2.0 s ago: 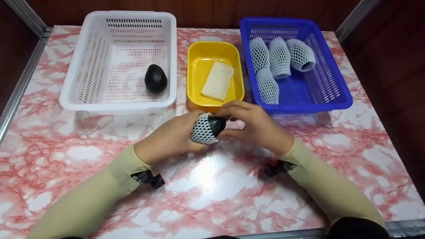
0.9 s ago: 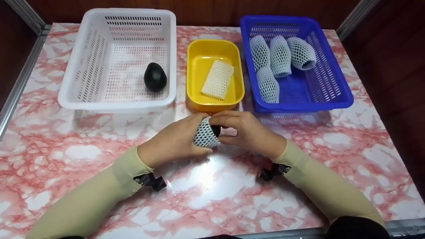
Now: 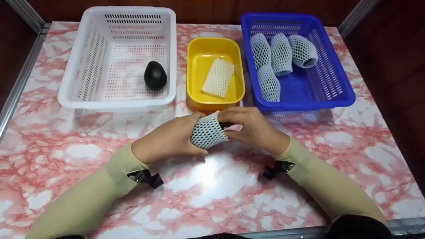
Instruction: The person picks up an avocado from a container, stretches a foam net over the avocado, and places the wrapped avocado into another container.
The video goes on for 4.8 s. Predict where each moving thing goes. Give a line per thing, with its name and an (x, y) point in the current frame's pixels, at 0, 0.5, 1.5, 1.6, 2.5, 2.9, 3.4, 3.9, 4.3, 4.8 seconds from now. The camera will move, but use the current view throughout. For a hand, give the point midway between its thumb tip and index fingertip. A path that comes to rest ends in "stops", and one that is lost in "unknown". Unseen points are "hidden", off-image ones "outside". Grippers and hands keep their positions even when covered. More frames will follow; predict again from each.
dark green avocado: (208, 131) (207, 131) (210, 137) (210, 137) (211, 136) (223, 123) (234, 103) (227, 102) (221, 114) (220, 117)
white foam net: (208, 131) (210, 130) (210, 137) (210, 137) (209, 136) (222, 123) (234, 103) (227, 102) (220, 114) (219, 117)
left hand: (212, 136) (211, 134) (216, 137) (216, 137) (183, 145) stops
right hand: (222, 126) (223, 125) (215, 141) (213, 143) (215, 136) (223, 118) (235, 93) (236, 91) (227, 116) (229, 119)

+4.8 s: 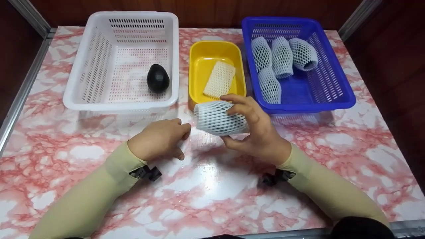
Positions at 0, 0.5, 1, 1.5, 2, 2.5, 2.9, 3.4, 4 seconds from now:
dark green avocado: (222, 118) (278, 64) (293, 67) (291, 83) (289, 87) (288, 87) (288, 87) (292, 88) (292, 88)
white foam net: (221, 118) (278, 64) (292, 66) (291, 82) (288, 85) (288, 85) (288, 86) (292, 88) (292, 88)
right hand: (230, 120) (283, 65) (298, 64) (300, 73) (297, 84) (298, 79) (298, 78) (274, 81) (233, 138)

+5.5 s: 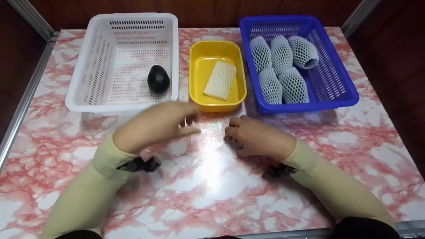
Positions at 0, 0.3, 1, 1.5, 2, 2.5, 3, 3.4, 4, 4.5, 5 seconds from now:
dark green avocado: (158, 80) (158, 80) (156, 85) (154, 87) (152, 80) (161, 59) (215, 114) (228, 136) (227, 139) stops
left hand: (201, 126) (177, 78) (167, 86) (160, 94) (158, 84) (166, 58) (222, 114) (233, 137) (233, 140) (234, 139) (236, 139)
right hand: (235, 142) (236, 142) (235, 141) (235, 141) (236, 141) (242, 140) (244, 139) stops

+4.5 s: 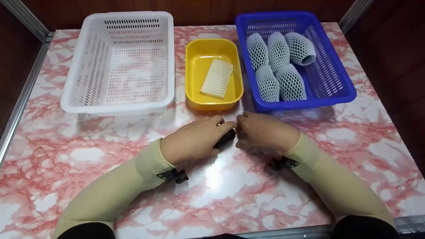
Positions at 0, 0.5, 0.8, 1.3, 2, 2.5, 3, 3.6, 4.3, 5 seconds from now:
white foam net: (216, 78) (216, 78) (216, 78) (216, 78) (216, 78) (220, 80) (223, 72) (224, 70) (212, 78) (173, 140)
left hand: (231, 137) (234, 137) (234, 133) (225, 112) (224, 88) (228, 68) (228, 79) (234, 64) (207, 84) (173, 134)

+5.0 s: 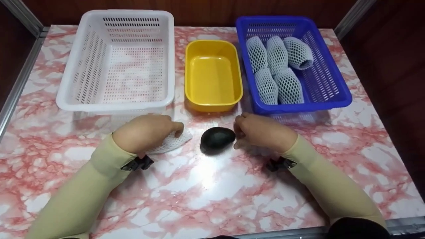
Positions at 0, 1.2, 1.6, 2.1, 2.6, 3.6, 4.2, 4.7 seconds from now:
dark green avocado: (217, 139) (217, 139) (217, 139) (217, 139) (217, 139) (217, 139) (218, 139) (209, 133)
white foam net: (172, 140) hidden (185, 139) (182, 144) (191, 144) (192, 145) (192, 145) (189, 151)
left hand: (171, 134) (182, 136) (173, 140) (182, 144) (193, 143) stops
right hand: (240, 138) (240, 139) (240, 139) (240, 140) (239, 139) (225, 135) (225, 138) (216, 132)

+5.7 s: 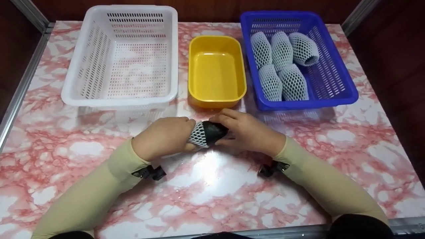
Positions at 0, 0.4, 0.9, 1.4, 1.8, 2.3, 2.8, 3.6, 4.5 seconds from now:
dark green avocado: (210, 133) (211, 131) (213, 130) (212, 127) (210, 132) (212, 130) (211, 136) (230, 117) (253, 81)
white foam net: (197, 134) (200, 133) (208, 132) (207, 128) (210, 131) (212, 128) (210, 136) (225, 117) (252, 81)
left hand: (196, 139) (210, 136) (222, 130) (215, 132) (216, 136) (218, 134) (221, 139) (217, 136) (217, 140)
right hand: (216, 130) (216, 129) (221, 129) (225, 124) (224, 126) (225, 123) (210, 143) (230, 115) (260, 69)

